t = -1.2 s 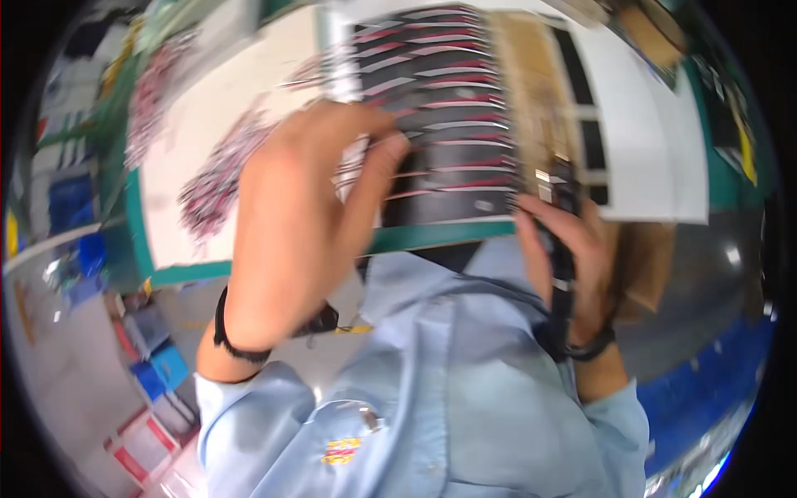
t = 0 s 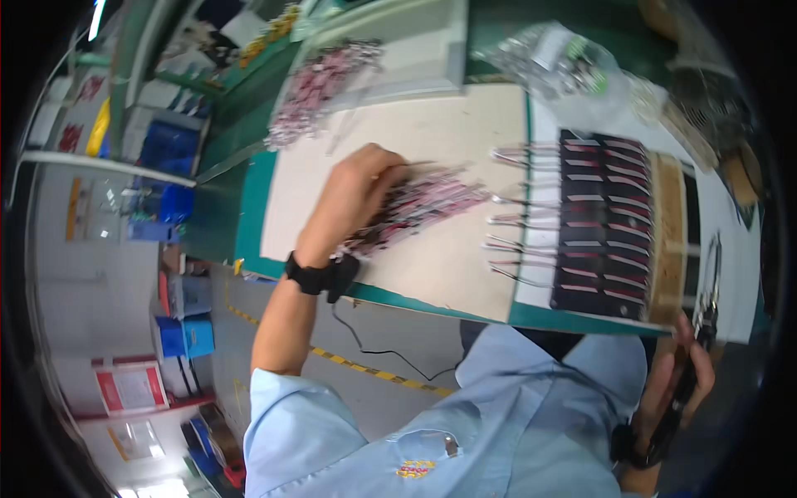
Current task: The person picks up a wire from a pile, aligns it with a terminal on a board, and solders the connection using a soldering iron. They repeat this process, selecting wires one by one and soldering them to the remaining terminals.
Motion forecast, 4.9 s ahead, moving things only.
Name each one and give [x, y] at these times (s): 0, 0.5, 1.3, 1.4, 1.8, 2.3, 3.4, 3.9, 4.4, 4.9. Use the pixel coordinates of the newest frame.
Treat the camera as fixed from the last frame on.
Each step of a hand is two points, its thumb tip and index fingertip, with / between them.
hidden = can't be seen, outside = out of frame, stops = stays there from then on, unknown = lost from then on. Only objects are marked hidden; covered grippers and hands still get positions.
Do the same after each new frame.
black soldering iron: [700, 342] [657, 342] [680, 332] [681, 331] [680, 332] [676, 337] [676, 333] [679, 337] [671, 341] [672, 330]
red, white and black wire: hidden [570, 360] [623, 355] [623, 355] [616, 354] [609, 355] [616, 358] [616, 361] [606, 364] [611, 358]
left hand: [387, 167]/[387, 160] [575, 361]/[567, 358] [625, 359]/[620, 355] [623, 358]/[618, 355] [621, 342]/[616, 344] [617, 331]/[610, 332] [625, 336]/[618, 334] [618, 352]/[614, 353] [622, 358]/[619, 351] [612, 363]/[609, 358]
right hand: [672, 359]/[696, 342] [604, 367]/[638, 341] [634, 364]/[674, 335] [636, 362]/[671, 336] [637, 361]/[670, 338] [630, 371]/[674, 342] [633, 364]/[670, 338] [637, 366]/[665, 346] [632, 359]/[669, 327] [628, 364]/[669, 333]

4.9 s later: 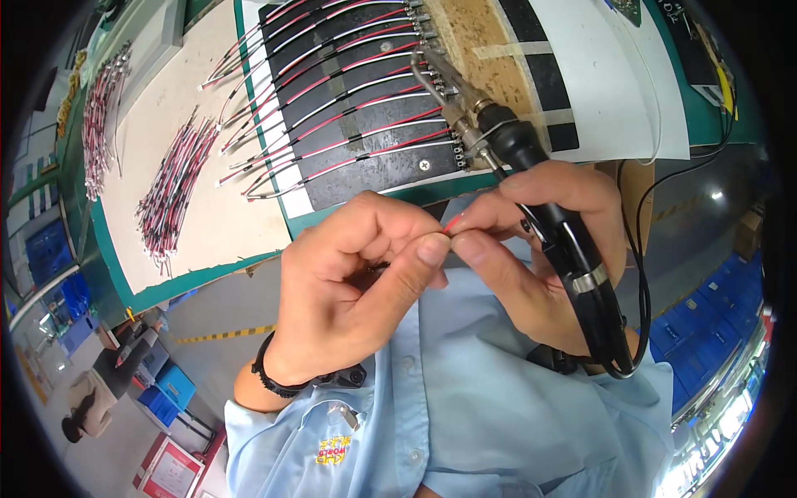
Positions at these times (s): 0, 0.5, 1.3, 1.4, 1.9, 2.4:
black soldering iron: [528, 168] [531, 175] [553, 183] [537, 178] [560, 160] [544, 187]
red, white and black wire: [423, 247] [426, 241] [444, 192] [456, 209] [453, 227] [450, 236]
left hand: [435, 252]/[430, 244] [428, 248]/[424, 241] [443, 185]/[432, 197] [457, 197]/[443, 205] [449, 240]/[439, 231] [450, 249]/[436, 241]
right hand: [468, 242]/[518, 174] [466, 246]/[522, 190] [499, 239]/[528, 195] [479, 238]/[513, 190] [500, 239]/[554, 163] [492, 256]/[524, 208]

